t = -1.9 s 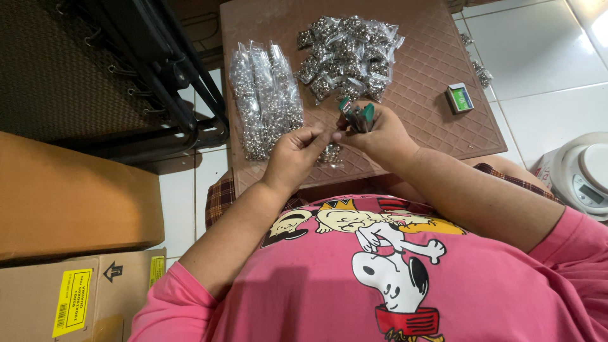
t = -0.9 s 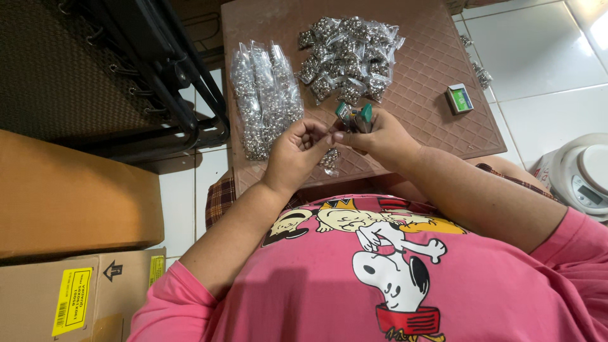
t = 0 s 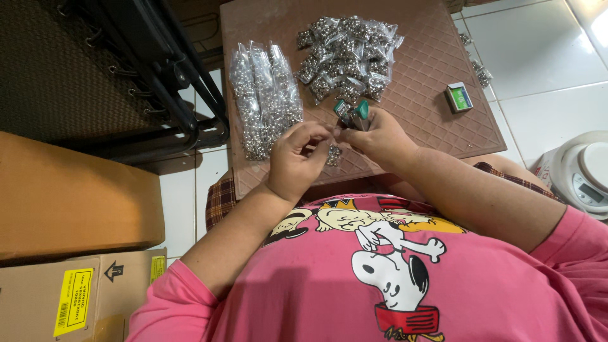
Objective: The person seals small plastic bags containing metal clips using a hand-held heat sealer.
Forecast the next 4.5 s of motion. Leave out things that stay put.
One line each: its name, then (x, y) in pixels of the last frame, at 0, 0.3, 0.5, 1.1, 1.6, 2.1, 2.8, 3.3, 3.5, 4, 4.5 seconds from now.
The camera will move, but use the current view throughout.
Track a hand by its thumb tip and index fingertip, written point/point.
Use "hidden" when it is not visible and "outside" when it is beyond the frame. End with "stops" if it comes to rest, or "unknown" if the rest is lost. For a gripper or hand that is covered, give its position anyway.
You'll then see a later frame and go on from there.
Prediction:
left hand: (331, 139)/(331, 136) (330, 141)/(331, 136) (327, 139)/(331, 132) (330, 138)/(331, 130) (327, 140)/(322, 120) (329, 145)/(326, 139) stops
right hand: (337, 136)/(343, 135) (339, 134)/(343, 130) (335, 137)/(337, 132) (335, 134)/(339, 131) (330, 138)/(334, 129) (327, 145)/(332, 132) (330, 143)/(336, 134) (332, 146)/(337, 140) (334, 145)/(335, 138) (335, 148)/(337, 144) (334, 142)/(338, 133)

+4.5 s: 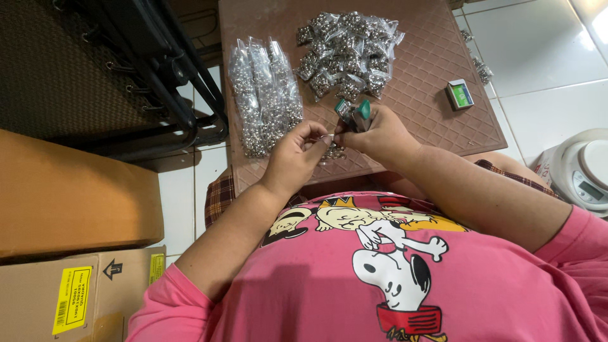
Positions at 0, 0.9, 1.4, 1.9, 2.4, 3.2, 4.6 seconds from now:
green and metal stapler: (352, 114) (353, 118) (359, 110) (354, 109) (338, 137) (338, 144) (349, 112)
small plastic bag of metal clips: (333, 150) (329, 149) (330, 140) (326, 136) (309, 140) (315, 145) (330, 128)
left hand: (327, 142)/(327, 136) (326, 141)/(326, 135) (325, 130)/(324, 129) (323, 131)/(322, 129) (315, 133)/(315, 130) (337, 156)/(328, 133) (315, 138)/(317, 126)
right hand: (333, 139)/(338, 130) (329, 143)/(336, 124) (330, 133)/(338, 117) (336, 138)/(339, 120) (343, 151)/(345, 129) (343, 155)/(346, 139) (341, 136)/(345, 130)

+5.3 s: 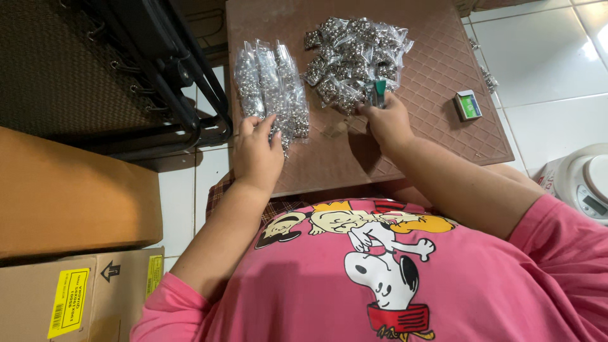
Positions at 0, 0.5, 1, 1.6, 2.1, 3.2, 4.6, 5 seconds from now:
green and metal stapler: (374, 93) (375, 106) (349, 131) (369, 117) (372, 116) (369, 118) (373, 117) (364, 129)
small plastic bag of metal clips: (280, 141) (285, 141) (313, 144) (335, 149) (339, 152) (336, 160) (343, 152) (340, 162)
left hand: (278, 137)/(274, 118) (288, 137)/(285, 138) (328, 141)/(319, 140) (333, 134)/(336, 134) (335, 137)/(336, 132) (335, 138)/(329, 132) (339, 145)/(331, 131) (341, 150)/(334, 140)
right hand: (361, 108)/(367, 109) (360, 120)/(365, 115) (324, 151)/(337, 147) (330, 139)/(341, 125) (335, 134)/(345, 126) (337, 142)/(347, 134) (340, 142)/(347, 132) (330, 151)/(339, 145)

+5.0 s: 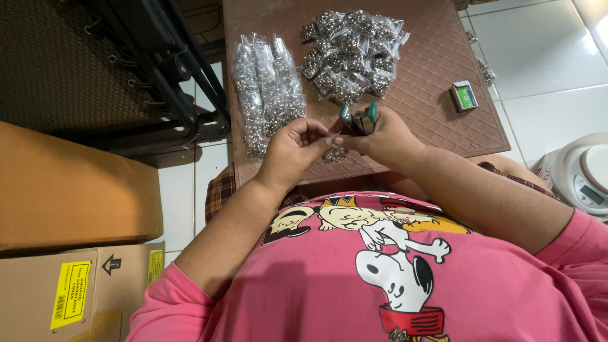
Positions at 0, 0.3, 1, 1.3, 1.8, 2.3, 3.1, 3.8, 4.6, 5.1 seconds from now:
green and metal stapler: (358, 119) (360, 121) (355, 117) (355, 120) (357, 115) (366, 110) (341, 138) (340, 140) (339, 146) (352, 116)
small plastic bag of metal clips: (334, 152) (334, 160) (335, 155) (331, 155) (334, 155) (332, 145) (316, 140) (320, 141) (317, 149) (320, 138)
left hand: (336, 141)/(329, 130) (333, 144)/(330, 133) (335, 139)/(332, 133) (325, 139)/(327, 133) (327, 144)/(333, 139) (324, 127)/(326, 127) (320, 128)/(318, 128) (338, 151)/(330, 128) (345, 158)/(336, 138) (339, 151)/(327, 115)
right hand: (325, 141)/(334, 136) (330, 146)/(336, 139) (334, 139)/(342, 134) (332, 144)/(336, 139) (338, 140)/(346, 141) (331, 134)/(340, 125) (340, 154)/(348, 129) (345, 154)/(347, 136) (343, 155)/(348, 143) (351, 139)/(354, 113)

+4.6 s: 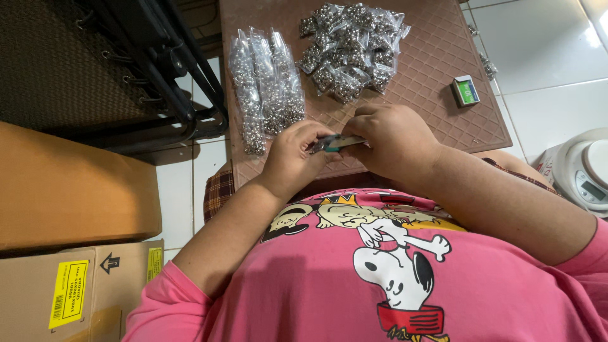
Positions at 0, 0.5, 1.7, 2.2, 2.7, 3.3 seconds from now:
green and metal stapler: (340, 143) (353, 112) (418, 65) (418, 69) (362, 95) (359, 111)
small plastic bag of metal clips: (317, 145) (321, 134) (378, 94) stops
small plastic bag of metal clips: (253, 137) (253, 137) (257, 127) (260, 146) (294, 130) (328, 140)
left hand: (346, 155)/(337, 135) (340, 147)/(328, 110) (261, 129)/(262, 114) (257, 132)/(256, 126) (311, 128)/(299, 130) (337, 146)/(332, 129)
right hand: (344, 152)/(350, 140) (352, 135)/(356, 108) (400, 74)/(403, 73) (400, 80)/(403, 75) (337, 120)/(345, 101) (324, 134)/(333, 120)

